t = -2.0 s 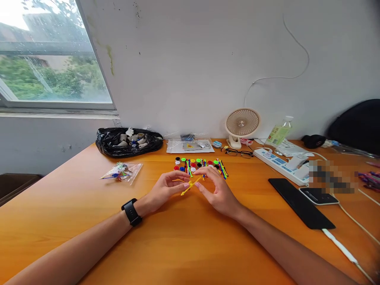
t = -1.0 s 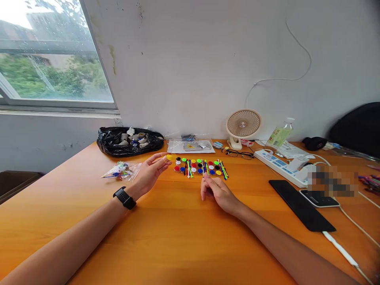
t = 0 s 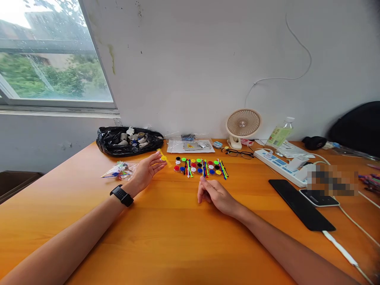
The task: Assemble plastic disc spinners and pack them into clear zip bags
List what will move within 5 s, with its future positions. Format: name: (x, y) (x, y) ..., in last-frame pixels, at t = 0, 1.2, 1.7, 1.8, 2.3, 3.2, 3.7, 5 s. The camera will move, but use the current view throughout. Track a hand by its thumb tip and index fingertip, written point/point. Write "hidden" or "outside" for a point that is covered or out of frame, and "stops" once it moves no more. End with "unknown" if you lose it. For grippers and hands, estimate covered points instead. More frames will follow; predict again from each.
yellow arrow spinner: (164, 158) (166, 169) hidden hidden hidden (163, 169) stops
red plastic disc: (177, 168) (177, 168) (181, 166) (181, 166) (182, 165) stops
left hand: (160, 153)/(161, 156) (172, 171)/(175, 165) (180, 180)/(185, 174) (181, 180)/(186, 172) (186, 174)/(188, 169) (186, 182)/(188, 184) (186, 186)/(189, 186) (190, 190)/(191, 192)
right hand: (200, 178)/(199, 204) (188, 197)/(183, 184) (189, 202)/(182, 192) (189, 202)/(183, 193) (190, 198)/(185, 189) (189, 196)/(186, 180) (189, 196)/(186, 180) (191, 191)/(187, 178)

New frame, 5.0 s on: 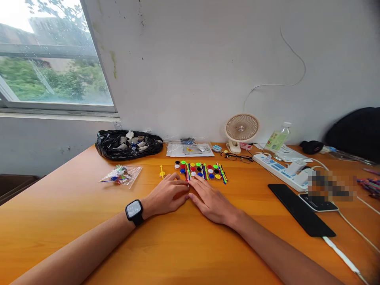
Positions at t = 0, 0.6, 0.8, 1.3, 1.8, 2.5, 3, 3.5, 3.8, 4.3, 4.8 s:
white plastic arrow: (189, 180) (188, 182) (188, 184) (188, 187) (188, 194) (186, 200) (186, 199) (195, 183) (200, 180) (191, 200) (192, 200)
white plastic disc: (177, 166) (177, 166) (177, 166) (177, 166) hidden hidden hidden (181, 187) (190, 197) stops
left hand: (190, 195)/(190, 197) (187, 195)/(190, 189) (187, 195)/(190, 186) (189, 196)/(193, 190) (176, 177)/(182, 166) (180, 180)/(185, 174) (180, 180)/(181, 170) (184, 187)/(191, 187) (194, 200)/(196, 195) (196, 203)/(197, 199) (191, 203)/(196, 200)
right hand: (190, 196)/(186, 183) (190, 197)/(185, 186) (191, 197)/(185, 188) (190, 196)/(187, 183) (193, 197)/(184, 190) (191, 199)/(190, 202) (191, 200)/(190, 203) (200, 183)/(199, 187) (200, 181)/(199, 185) (196, 198)/(194, 198) (197, 201)/(194, 202)

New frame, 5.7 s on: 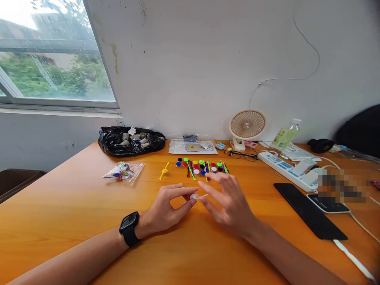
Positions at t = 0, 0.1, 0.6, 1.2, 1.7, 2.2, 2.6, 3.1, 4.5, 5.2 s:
white plastic arrow: (197, 198) (197, 197) (197, 196) (195, 196) (193, 192) (192, 188) (174, 163) (159, 144) hidden (152, 161)
white plastic disc: (194, 196) (193, 196) (193, 196) (192, 196) (191, 191) (191, 188) (173, 163) (158, 153) hidden (156, 167)
left hand: (194, 201)/(200, 193) (193, 200)/(200, 189) (194, 199)/(197, 190) (194, 199)/(194, 191) (191, 190)/(193, 188) (191, 188)/(191, 187) (171, 163)/(171, 161) (141, 145)/(154, 153) (167, 169)/(168, 162) (187, 186)/(193, 173)
right hand: (206, 196)/(199, 183) (210, 190)/(203, 177) (211, 188)/(206, 181) (212, 183)/(205, 182) (208, 190)/(205, 176) (222, 182)/(203, 185) (215, 181)/(202, 187) (211, 187)/(197, 199) (195, 204)/(191, 185) (193, 202)/(188, 185)

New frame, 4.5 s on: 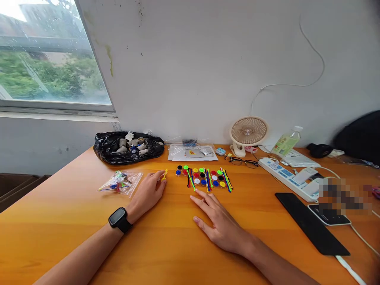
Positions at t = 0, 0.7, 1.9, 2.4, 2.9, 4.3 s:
black plastic arrow: (189, 180) (189, 180) (187, 183) (181, 189) (182, 190) (190, 211)
black plastic disc: (180, 167) (180, 167) (180, 167) (180, 167) (176, 167) (194, 204)
left hand: (166, 180)/(168, 172) (187, 199)/(193, 185) (183, 188)/(185, 178) (176, 177)/(182, 166) (180, 169)/(178, 169) (194, 216)/(198, 202)
right hand: (197, 219)/(191, 198) (194, 218)/(189, 198) (186, 207)/(184, 191) (183, 214)/(179, 204) (183, 217)/(179, 207) (198, 215)/(194, 217)

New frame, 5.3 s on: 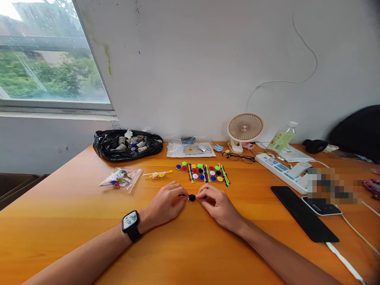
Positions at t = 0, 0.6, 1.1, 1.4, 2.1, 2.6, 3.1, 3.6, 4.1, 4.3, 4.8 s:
black plastic arrow: (191, 197) (193, 196) (196, 195) (192, 195) (192, 195) (192, 195) (192, 195) (192, 195) (192, 197) (195, 196) (179, 193)
black plastic disc: (192, 198) (193, 196) (193, 196) (192, 195) (192, 195) (192, 195) (192, 195) (192, 195) (193, 196) (193, 195) (176, 191)
left hand: (185, 197)/(190, 198) (188, 202)/(197, 197) (191, 206)/(196, 198) (181, 188)/(186, 176) (164, 176)/(164, 167) (165, 176)/(165, 168) (165, 180)/(166, 180) (184, 198)/(193, 182) (190, 215)/(200, 195) (190, 215)/(199, 197) (183, 192)/(180, 192)
right hand: (199, 197)/(196, 201) (200, 196)/(196, 200) (203, 186)/(202, 182) (213, 175)/(208, 185) (209, 181)/(209, 190) (207, 184)/(207, 193) (205, 187)/(205, 196) (206, 186)/(206, 195) (205, 188)/(205, 196) (205, 189)/(205, 197) (200, 195)/(201, 202)

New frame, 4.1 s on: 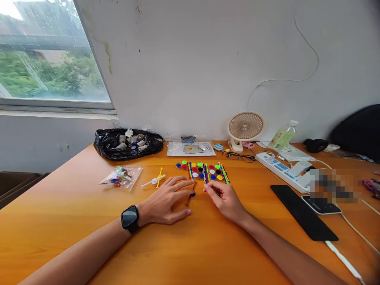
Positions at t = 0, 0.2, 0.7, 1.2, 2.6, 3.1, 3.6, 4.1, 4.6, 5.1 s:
black plastic arrow: (191, 195) (195, 195) (178, 191) hidden hidden (158, 174) stops
black plastic disc: (192, 194) (192, 194) (176, 189) hidden hidden (158, 176) stops
red plastic arrow: (190, 174) (190, 174) (190, 174) (190, 174) (187, 185) (192, 200) (191, 203) (189, 203) (191, 202) (190, 190)
red plastic disc: (183, 167) (183, 167) (183, 167) (183, 167) (184, 169) (191, 190) (193, 194) (191, 192) stops
left hand: (189, 213)/(199, 193) (189, 213)/(199, 195) (183, 191)/(180, 190) (167, 174)/(171, 171) (183, 178)/(187, 169) (188, 197)/(194, 191) (192, 203)/(199, 194) (188, 206)/(193, 203) (182, 203)/(183, 204) (184, 191)/(188, 191)
right hand: (205, 186)/(205, 195) (204, 187)/(204, 196) (199, 193)/(201, 200) (191, 203)/(186, 185) (191, 204)/(188, 198) (197, 200)/(193, 203) (198, 202)/(199, 205) (200, 202)/(199, 205) (203, 200)/(202, 203) (199, 192)/(195, 194)

